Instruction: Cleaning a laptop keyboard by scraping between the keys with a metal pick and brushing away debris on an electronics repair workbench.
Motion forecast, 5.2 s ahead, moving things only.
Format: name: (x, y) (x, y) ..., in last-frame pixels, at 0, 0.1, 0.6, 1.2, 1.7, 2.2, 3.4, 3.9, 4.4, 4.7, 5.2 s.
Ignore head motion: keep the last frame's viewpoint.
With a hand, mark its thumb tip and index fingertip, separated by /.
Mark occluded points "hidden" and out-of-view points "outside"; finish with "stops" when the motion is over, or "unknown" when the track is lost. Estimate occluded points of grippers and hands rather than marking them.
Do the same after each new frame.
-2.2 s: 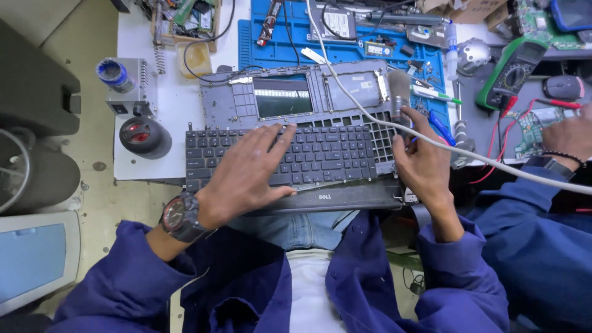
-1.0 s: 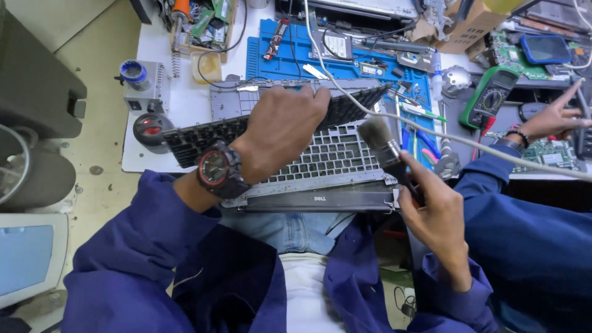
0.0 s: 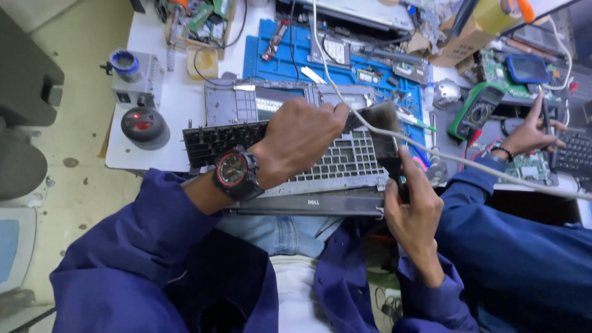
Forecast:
black laptop keyboard: (278, 134) (286, 138) (285, 142) (310, 130) (300, 125) (317, 134) (313, 143) stops
paintbrush with black and orange handle: (393, 166) (379, 172) (386, 170) (394, 171) (388, 168) (400, 171) (359, 140) (347, 182) (346, 165) (355, 129) (343, 137)
left hand: (324, 125)/(328, 122) (327, 126)/(332, 122) (333, 125)/(339, 123) (356, 121)/(347, 120) (326, 120)/(329, 109) (314, 107)/(328, 88) (317, 137)/(320, 96) (317, 138)/(321, 110) (316, 138)/(320, 109) (320, 136)/(319, 108) (310, 123)/(317, 105)
right hand: (390, 184)/(396, 152) (383, 183)/(386, 152) (391, 181)/(395, 154) (395, 177)/(403, 150) (390, 179)/(393, 150) (407, 180)/(399, 170) (332, 164)/(334, 136) (319, 196)/(323, 172) (321, 178)/(326, 156) (323, 150)/(337, 133) (319, 150)/(327, 143)

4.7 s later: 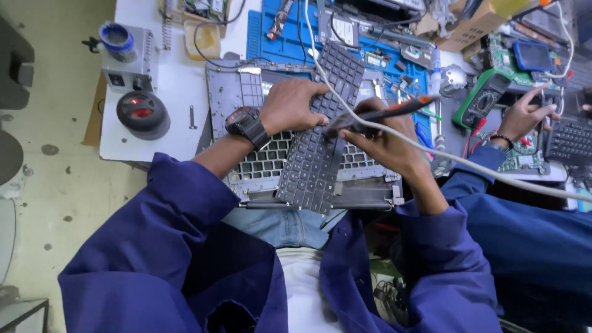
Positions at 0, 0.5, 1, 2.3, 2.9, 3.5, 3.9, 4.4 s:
black laptop keyboard: (322, 128) (322, 125) (325, 119) (329, 118) (328, 118) (337, 109) stops
paintbrush with black and orange handle: (376, 115) (362, 122) (428, 113) (407, 156) (419, 151) (446, 90) (440, 99) (457, 146)
left hand: (331, 120)/(330, 89) (321, 106)/(328, 86) (325, 89)/(333, 78) (339, 71)/(345, 65) (342, 72)/(345, 66) (342, 124)/(360, 55) stops
right hand: (340, 136)/(355, 118) (337, 135)/(344, 128) (385, 124)/(391, 104) (380, 156)/(377, 134) (384, 143)/(381, 128) (409, 75)/(410, 64) (394, 89)/(393, 80) (418, 146)/(404, 139)

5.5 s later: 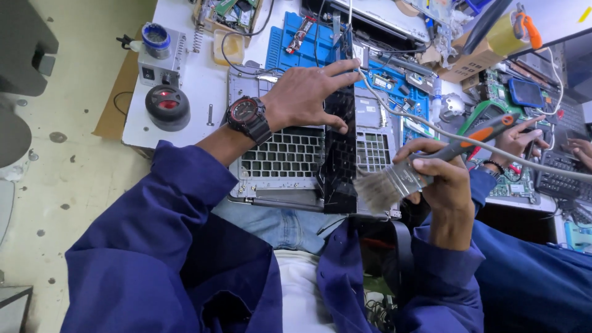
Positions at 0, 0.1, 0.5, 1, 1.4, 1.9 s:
paintbrush with black and orange handle: (435, 161) (427, 158) (418, 164) (431, 155) (416, 174) (397, 165)
left hand: (347, 134)/(361, 77) (348, 134)/(361, 76) (343, 133)/(355, 75) (346, 133)/(357, 73) (344, 132)/(356, 73) (333, 137)/(351, 71)
right hand: (410, 162)/(394, 158) (407, 157)/(392, 154) (400, 162)/(388, 149) (410, 149)/(407, 131) (403, 167)/(398, 154) (389, 161)/(380, 149)

